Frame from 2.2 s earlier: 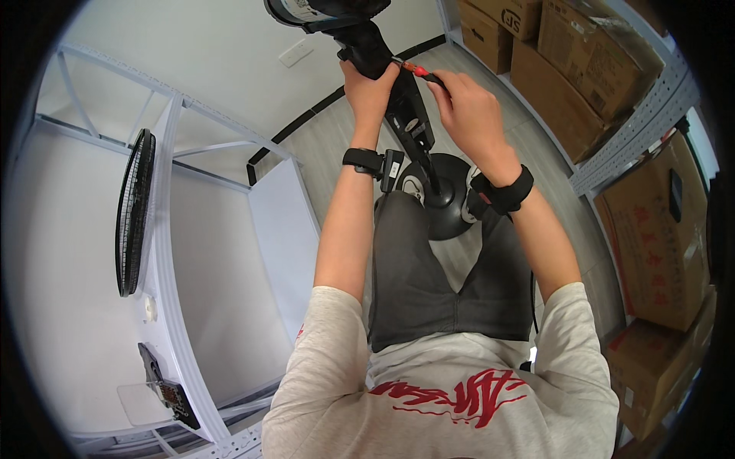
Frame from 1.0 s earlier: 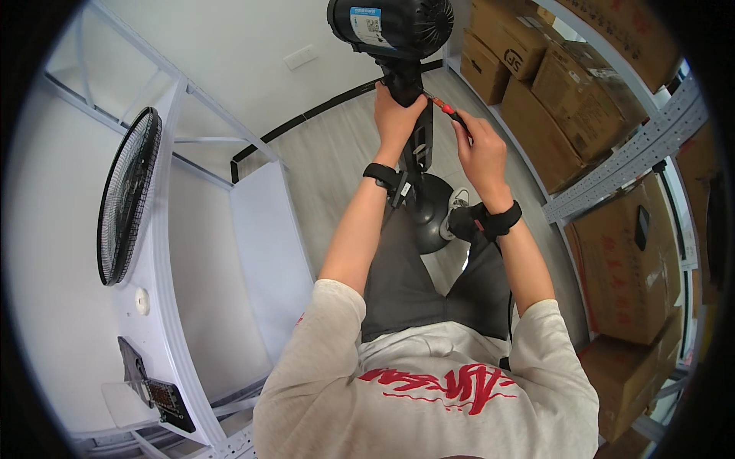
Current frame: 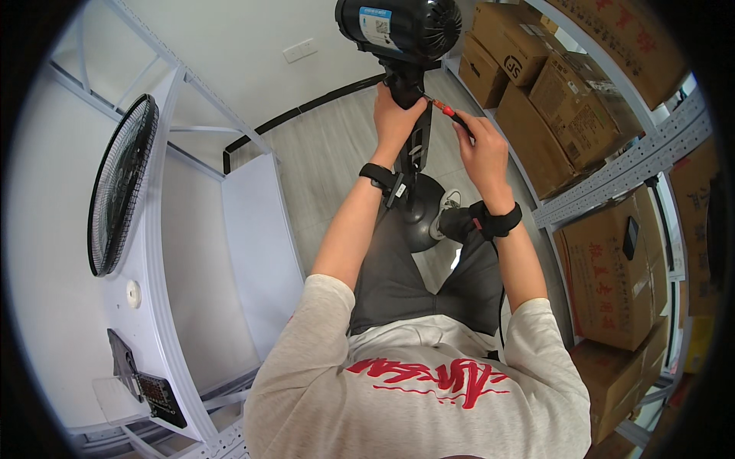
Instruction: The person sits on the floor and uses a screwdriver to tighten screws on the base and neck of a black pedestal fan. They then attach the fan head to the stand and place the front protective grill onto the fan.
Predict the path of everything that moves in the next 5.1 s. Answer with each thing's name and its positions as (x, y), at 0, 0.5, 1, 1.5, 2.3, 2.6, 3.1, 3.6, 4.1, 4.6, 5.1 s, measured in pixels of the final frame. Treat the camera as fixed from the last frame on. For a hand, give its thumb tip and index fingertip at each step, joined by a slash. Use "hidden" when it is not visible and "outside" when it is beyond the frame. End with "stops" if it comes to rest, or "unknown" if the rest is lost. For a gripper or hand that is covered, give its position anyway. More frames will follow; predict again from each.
red and black screwdriver: (449, 111) (451, 113) (448, 110) (450, 111) (447, 108) (447, 109) (448, 107) (448, 109) (458, 146) (426, 156) (423, 154)
left hand: (425, 100)/(394, 84) (424, 109)/(399, 85) (428, 100)/(397, 84) (427, 100)/(397, 85) (425, 97)/(395, 85) (425, 98)/(395, 86) (427, 100)/(397, 88) (426, 101)/(397, 88) (418, 145)/(378, 108) (418, 140)/(398, 127) (420, 142)/(399, 128)
right hand: (457, 125)/(460, 114) (457, 125)/(461, 114) (457, 122)/(460, 112) (457, 124)/(461, 114) (455, 119)/(458, 112) (450, 116)/(456, 111) (450, 115)/(456, 107) (448, 113)/(456, 114) (460, 154)/(465, 148) (431, 167)/(435, 157) (429, 167)/(433, 157)

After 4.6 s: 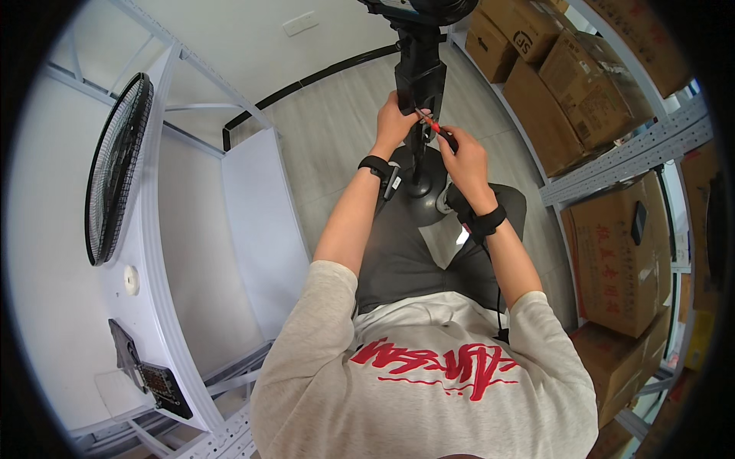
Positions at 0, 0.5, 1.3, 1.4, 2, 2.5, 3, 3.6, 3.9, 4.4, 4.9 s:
red and black screwdriver: (436, 127) (434, 125) (433, 125) (431, 125) (433, 126) (457, 129) (461, 110) stops
right hand: (443, 138)/(447, 129) (440, 139)/(445, 129) (438, 138)/(442, 128) (436, 138)/(441, 129) (440, 130)/(434, 133) (461, 139)/(464, 130) (466, 122)/(468, 111) (462, 124)/(463, 113) (461, 118)/(461, 114) (463, 114)/(455, 120) (460, 114)/(457, 122)

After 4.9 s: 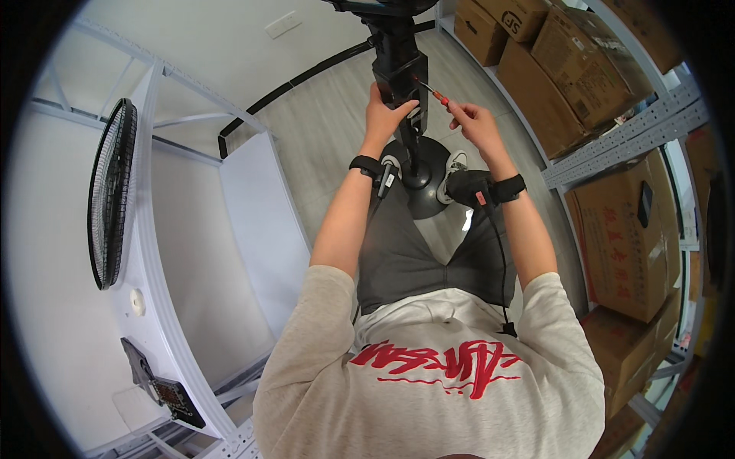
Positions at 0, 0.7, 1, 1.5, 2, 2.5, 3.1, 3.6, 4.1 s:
red and black screwdriver: (446, 101) (429, 150) (420, 144) (421, 144) (423, 144) (452, 138) (444, 128) stops
left hand: (417, 104)/(389, 83) (411, 130)/(392, 114) stops
right hand: (449, 104)/(447, 112) (433, 161)/(437, 152) (425, 153)/(429, 143) (424, 154)/(429, 146) (427, 151)/(425, 150) (454, 146)/(458, 140) (447, 136)/(452, 127) stops

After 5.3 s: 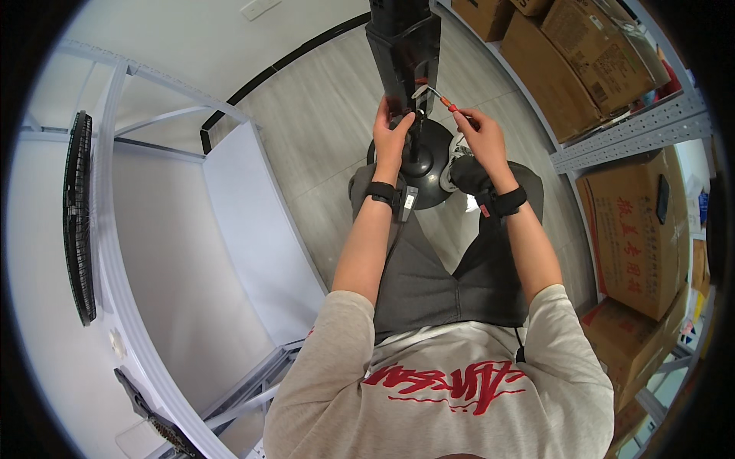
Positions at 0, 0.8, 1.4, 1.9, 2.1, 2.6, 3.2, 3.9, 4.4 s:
red and black screwdriver: (452, 108) (449, 106) (433, 152) (423, 149) stops
left hand: (412, 114)/(397, 97) (390, 114)/(387, 101) (404, 133)/(391, 114) (412, 134)/(389, 116) (412, 133)/(389, 116) (410, 134)/(388, 117) (413, 133)/(389, 117) stops
right hand: (456, 112)/(455, 115) (456, 111)/(450, 113) (436, 160)/(437, 154) (426, 158)/(427, 152) (424, 157)/(425, 152) (424, 159)/(433, 152) (424, 156)/(425, 156) stops

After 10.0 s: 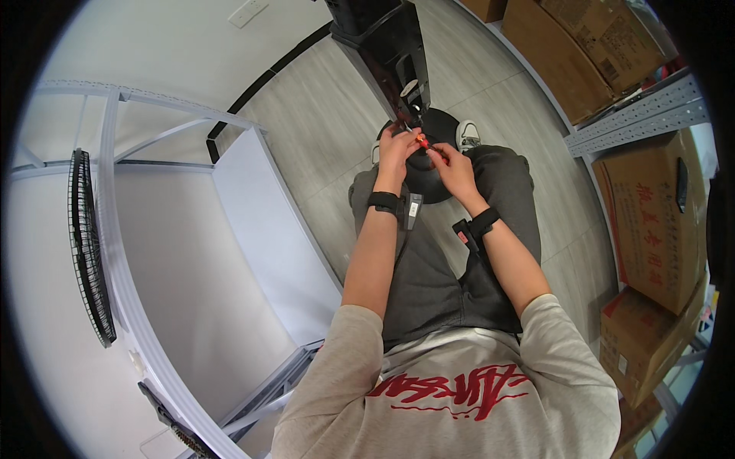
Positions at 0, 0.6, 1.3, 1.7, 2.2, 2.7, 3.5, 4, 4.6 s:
red and black screwdriver: (425, 143) (450, 126) (448, 121) (446, 123) (446, 120) (445, 122) (480, 107) (426, 39) (418, 49)
left hand: (414, 130)/(400, 123) (416, 120)/(397, 108) (415, 120)/(393, 108) (415, 121)/(395, 109) (414, 121)/(392, 108) (415, 120)/(395, 108) (389, 102)/(352, 68) (385, 19)/outside (386, 36)/outside
right hand: (430, 152)/(432, 150) (454, 134)/(459, 129) (452, 130)/(456, 122) (449, 131)/(453, 125) (449, 128)/(453, 121) (450, 125)/(447, 127) (472, 107)/(471, 104) (375, 57)/(416, 24) (369, 67)/(425, 26)

